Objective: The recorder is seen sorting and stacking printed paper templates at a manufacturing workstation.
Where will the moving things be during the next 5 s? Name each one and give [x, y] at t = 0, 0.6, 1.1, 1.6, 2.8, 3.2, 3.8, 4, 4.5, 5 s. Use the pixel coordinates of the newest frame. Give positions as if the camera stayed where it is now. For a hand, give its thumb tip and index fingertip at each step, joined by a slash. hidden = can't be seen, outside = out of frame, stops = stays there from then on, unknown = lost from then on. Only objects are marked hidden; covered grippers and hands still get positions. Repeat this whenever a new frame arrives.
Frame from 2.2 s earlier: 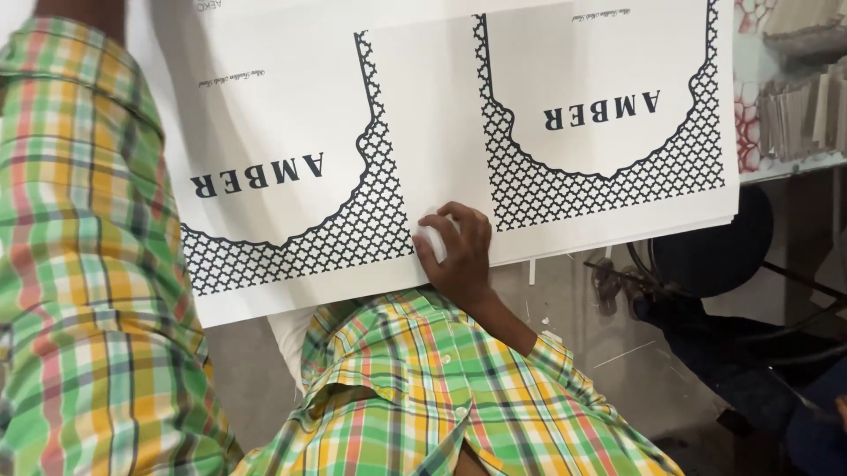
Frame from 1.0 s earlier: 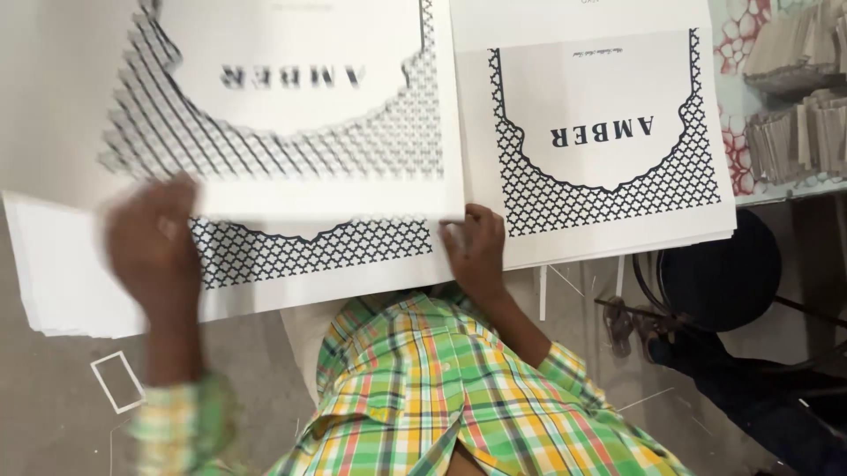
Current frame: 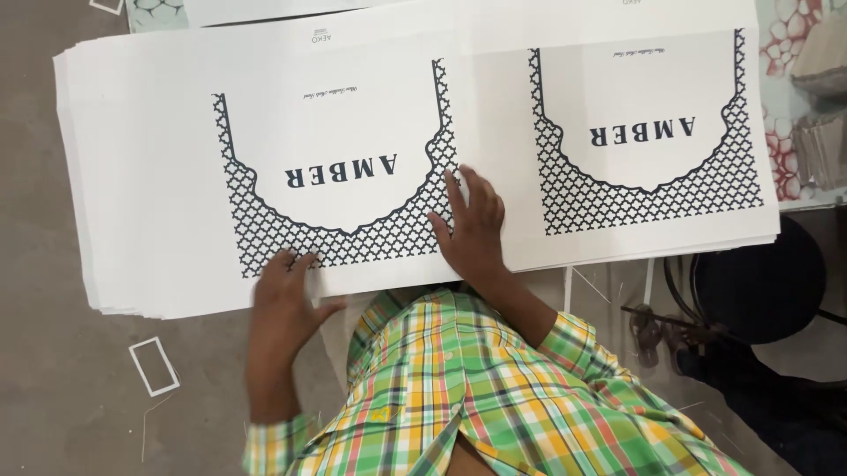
white AMBER printed sheet: [311, 159] [300, 153] [298, 153] [302, 157] [292, 140] [307, 148] [296, 162] stops
white AMBER printed sheet: hidden hidden hidden hidden hidden outside [612, 104] [606, 123] [596, 126] [589, 131]
left hand: [339, 295]/[315, 253] [470, 71]/[457, 27] [467, 90]/[454, 44] [438, 137]/[450, 122] [434, 118]/[436, 105] [438, 124]/[437, 109] [438, 110]/[438, 84] [435, 99]/[433, 67] [430, 98]/[442, 58] [421, 100]/[433, 66]
right hand: [436, 215]/[452, 172] [419, 237]/[443, 185] [414, 238]/[438, 185] [414, 240]/[436, 188] unknown

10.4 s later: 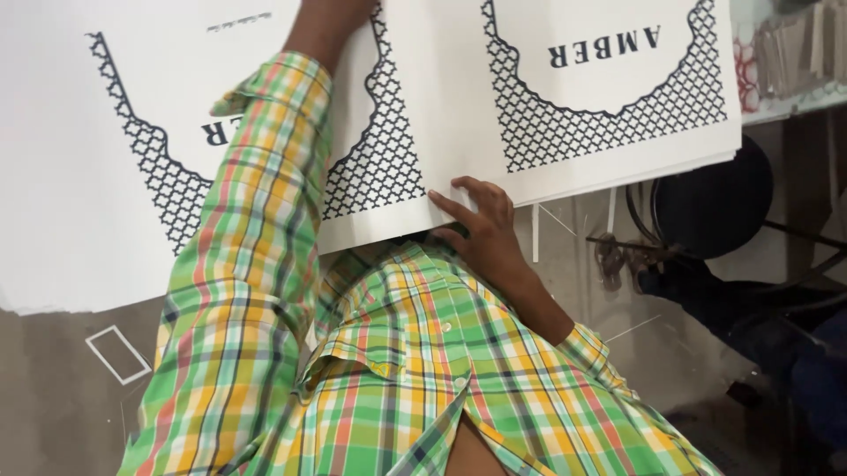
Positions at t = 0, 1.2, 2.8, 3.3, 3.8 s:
white AMBER printed sheet: [569, 56] [586, 34] [596, 39] stops
white AMBER printed sheet: hidden hidden hidden [311, 96] [234, 87]
right hand: [440, 235]/[433, 197] [438, 231]/[443, 168] [439, 215]/[442, 158] [464, 150]/[459, 142] [404, 78]/[428, 33]

